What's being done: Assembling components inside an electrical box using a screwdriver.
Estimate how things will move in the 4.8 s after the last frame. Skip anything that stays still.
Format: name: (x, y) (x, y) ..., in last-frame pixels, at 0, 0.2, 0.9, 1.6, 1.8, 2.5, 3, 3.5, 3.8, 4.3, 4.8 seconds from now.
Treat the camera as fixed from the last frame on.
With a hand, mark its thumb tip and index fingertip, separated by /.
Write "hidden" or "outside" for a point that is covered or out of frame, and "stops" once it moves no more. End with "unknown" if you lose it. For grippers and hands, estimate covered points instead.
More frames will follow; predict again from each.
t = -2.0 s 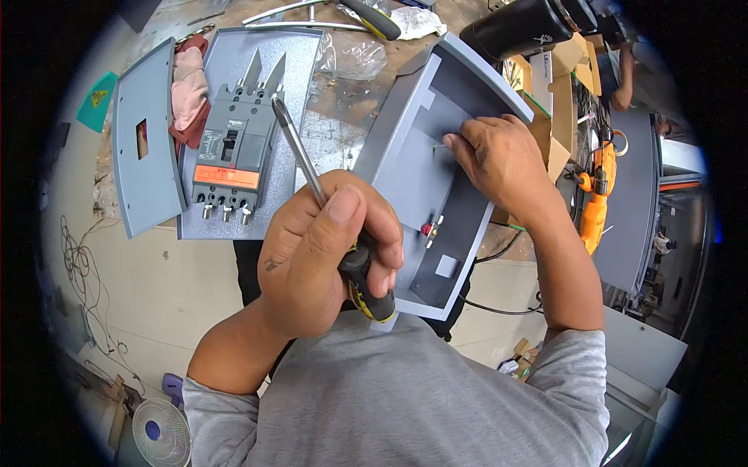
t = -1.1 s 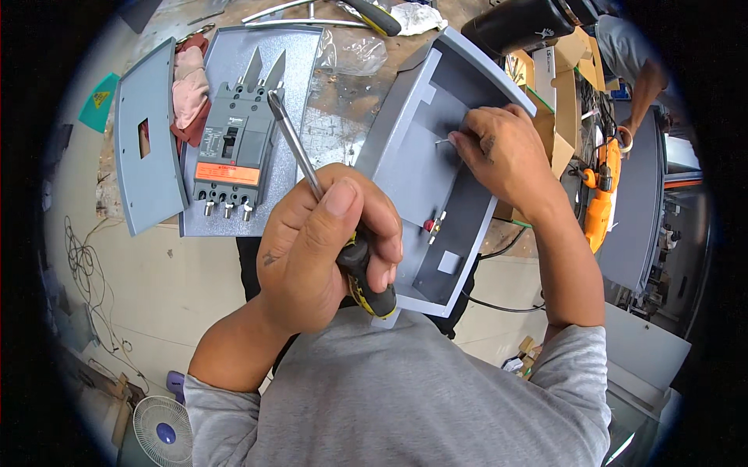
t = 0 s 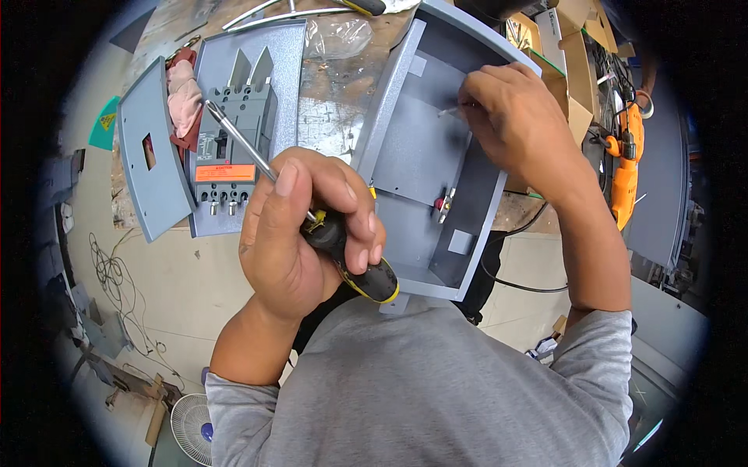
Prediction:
black and yellow screwdriver: (313, 219) (315, 219) (314, 207) (314, 218) (317, 220) (319, 244) (350, 259) (393, 211) (417, 199) (439, 195) (441, 198)
gray circuit breaker with orange label: (231, 142) (231, 142) (231, 142) (231, 142) (231, 142) (231, 142) (231, 142) (231, 142) (228, 93) (227, 30) (364, 81)
long silver screw: (450, 111) (412, 180) (403, 184) (398, 191) (402, 194) (534, 201) hidden hidden hidden hidden hidden
left hand: (275, 163)/(337, 198) (276, 163)/(339, 195) (279, 151)/(341, 186) (285, 169)/(342, 201) (285, 173)/(342, 210) (253, 184)/(358, 239) (315, 224)/(402, 240) (375, 156)/(357, 115) (239, 78)/(205, 46) (238, 23)/outside (375, 68)/(344, 27)
right hand: (472, 112)/(475, 106) (440, 180)/(441, 174) (420, 186)/(429, 180) (411, 192)/(439, 193) (418, 205)/(435, 203) (562, 193)/(565, 190) (415, 296)/(394, 263) (393, 269)/(387, 254) (407, 256)/(399, 238) (424, 249)/(417, 237) (425, 253)/(420, 237)

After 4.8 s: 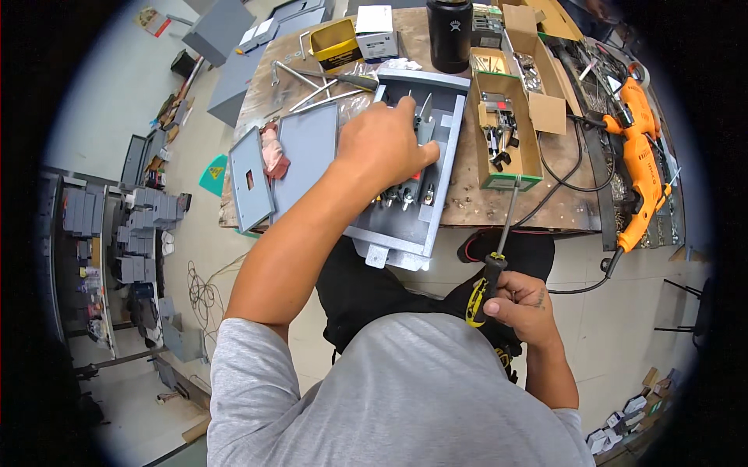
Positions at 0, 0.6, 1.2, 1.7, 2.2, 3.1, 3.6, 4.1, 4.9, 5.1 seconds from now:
black and yellow screwdriver: (499, 255) (506, 250) (509, 244) (539, 239) (537, 217) (552, 213) (562, 214) (567, 215) (575, 206) (580, 206)
gray circuit breaker with orange label: (409, 158) (429, 173) stops
small gray cover panel with cutout: (250, 179) (250, 179) (250, 179) (250, 179) (279, 181) (324, 191) (324, 192) (316, 232) (286, 216) (281, 209)
large gray metal lid: (306, 152) (306, 152) (306, 152) (306, 152) (306, 152) (329, 180) (321, 185) (315, 215) (295, 201) (294, 197)
left hand: (429, 146)/(400, 114) (412, 131)/(384, 121) (379, 190)/(361, 180) (381, 195)/(351, 174) (314, 199)/(306, 200) (361, 237)/(350, 229) (357, 236)/(351, 228) (333, 280)/(335, 271) (278, 261)/(277, 258) (262, 249)/(263, 244)
right hand: (485, 306)/(482, 293) (492, 298)/(488, 288) (500, 294)/(496, 281) (534, 277)/(526, 272) (535, 256)/(529, 249) (552, 251)/(542, 244) (555, 258)/(547, 245) (559, 256)/(550, 243) (569, 248)/(557, 232) (572, 249)/(563, 237)

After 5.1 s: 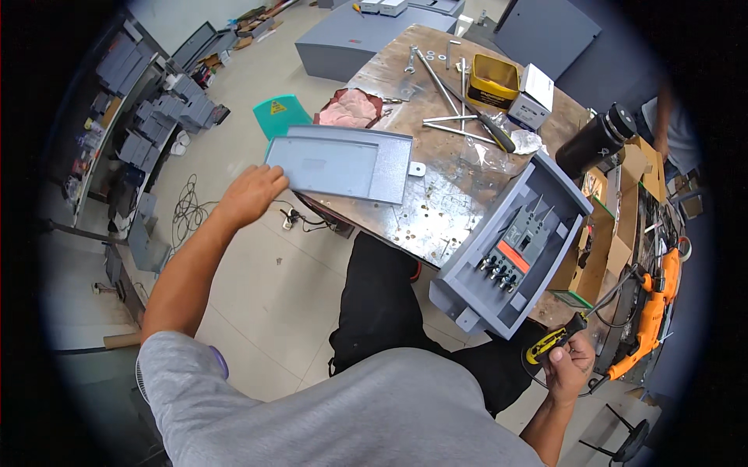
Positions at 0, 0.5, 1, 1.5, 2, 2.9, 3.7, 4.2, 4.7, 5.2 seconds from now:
black and yellow screwdriver: (582, 316) (587, 326) (566, 303) (556, 300) (460, 247) (418, 207) (535, 239) (556, 201) (574, 237) (537, 257)
gray circuit breaker with orange label: (521, 243) (521, 243) (521, 243) (521, 243) (521, 243) (521, 243) (521, 243) (521, 243) (521, 243) (496, 220)
gray metal electrical box: (514, 245) (514, 245) (514, 245) (492, 225) (512, 234) (512, 234) (511, 237) (483, 222) (491, 229) (491, 229)
small gray cover panel with cutout: (321, 166) (343, 140) (360, 101) stops
large gray metal lid: (345, 163) (367, 154) (387, 116) stops
left hand: (275, 190)/(280, 186) (303, 155)/(306, 150) (376, 145)/(374, 128) (449, 207)/(459, 183) (485, 230)/(474, 249) (433, 181)/(434, 208) (492, 202)/(483, 188) (443, 231)/(426, 178) (463, 232)/(468, 218) (448, 239)/(479, 171)
right hand: (557, 348)/(553, 333) (559, 360)/(557, 340) (536, 336)/(533, 324) (529, 336)/(522, 316) (451, 286)/(456, 271) (497, 235)/(495, 218) (509, 289)/(521, 257) (548, 240)/(547, 223) (579, 284)/(596, 265) (578, 277)/(597, 256)

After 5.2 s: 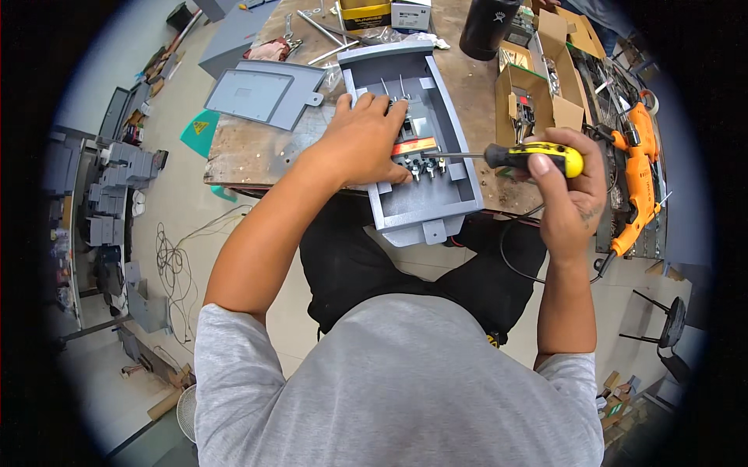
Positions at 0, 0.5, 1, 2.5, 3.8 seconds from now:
black and yellow screwdriver: (486, 155) (467, 153) (459, 151) (425, 101) (415, 102)
gray circuit breaker with orange label: (410, 131) (415, 131) (415, 130) (410, 107) (398, 107)
left hand: (401, 179)/(402, 105) (406, 173)/(404, 97) (406, 169)/(403, 97) (397, 146)/(399, 86) (386, 143)/(393, 83)
right hand: (538, 157)/(549, 130) (508, 150)/(520, 125) (501, 149)/(514, 122) (438, 78)/(442, 53) (425, 70)/(432, 46)

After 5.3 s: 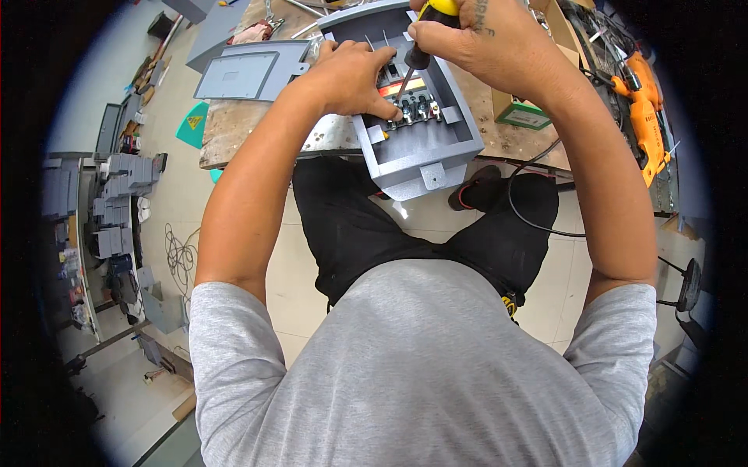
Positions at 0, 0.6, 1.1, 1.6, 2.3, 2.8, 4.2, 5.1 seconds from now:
black and yellow screwdriver: (415, 61) (403, 69) (405, 75) (407, 81) (375, 63) (456, 78) (587, 281) (572, 322)
gray circuit breaker with orange label: (397, 77) (402, 84) (409, 90) (405, 90) (393, 99) (385, 105) (334, 144) (327, 129)
left hand: (391, 113)/(380, 66) (391, 121)/(389, 60) (397, 131)/(392, 77) (407, 132)/(400, 71) (393, 140)/(399, 75) (372, 166)/(373, 99) (334, 205)/(341, 121) (437, 59)/(433, 58)
right hand: (420, 30)/(429, 9) (395, 36)/(411, 13) (379, 50)/(401, 24) (383, 62)/(403, 25) (388, 85)/(399, 55) (472, 69)/(494, 49) (639, 271)/(626, 257) (622, 308)/(615, 297)

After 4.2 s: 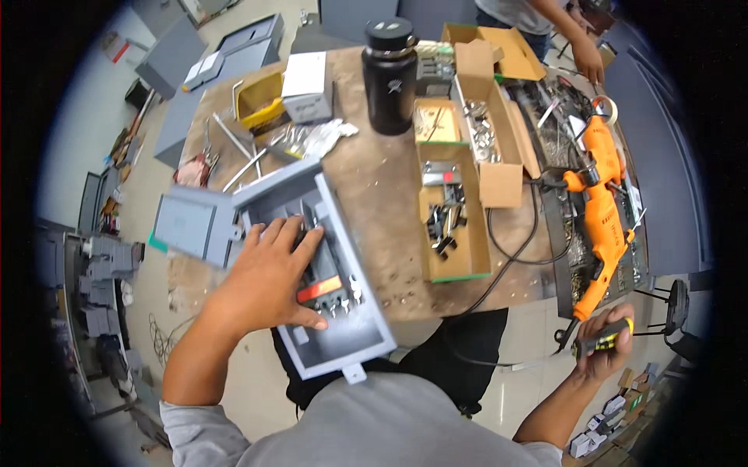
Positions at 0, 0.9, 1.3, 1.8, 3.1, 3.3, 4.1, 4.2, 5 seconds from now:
black and yellow screwdriver: (577, 349) (565, 390) (562, 384) (415, 363) (404, 343) (408, 295) (504, 318) (504, 319) (494, 323)
gray metal electrical box: (316, 271) (316, 271) (316, 271) (327, 268) (300, 248) (307, 238) (328, 258) stops
left hand: (319, 308)/(320, 223) (413, 138)/(410, 136) (423, 129)/(421, 127) (353, 163)/(365, 154) (264, 223)/(242, 232) (281, 224)/(261, 243) (319, 236)/(326, 218) (326, 235)/(331, 223) (330, 247)/(345, 223)
right hand: (629, 330)/(615, 317) (614, 367)/(607, 356) (610, 363)/(602, 353) (419, 374)/(413, 347) (385, 353)/(389, 325) (383, 303)/(387, 272) (485, 276)/(481, 238) (486, 278)/(481, 241) (468, 294)/(463, 265)

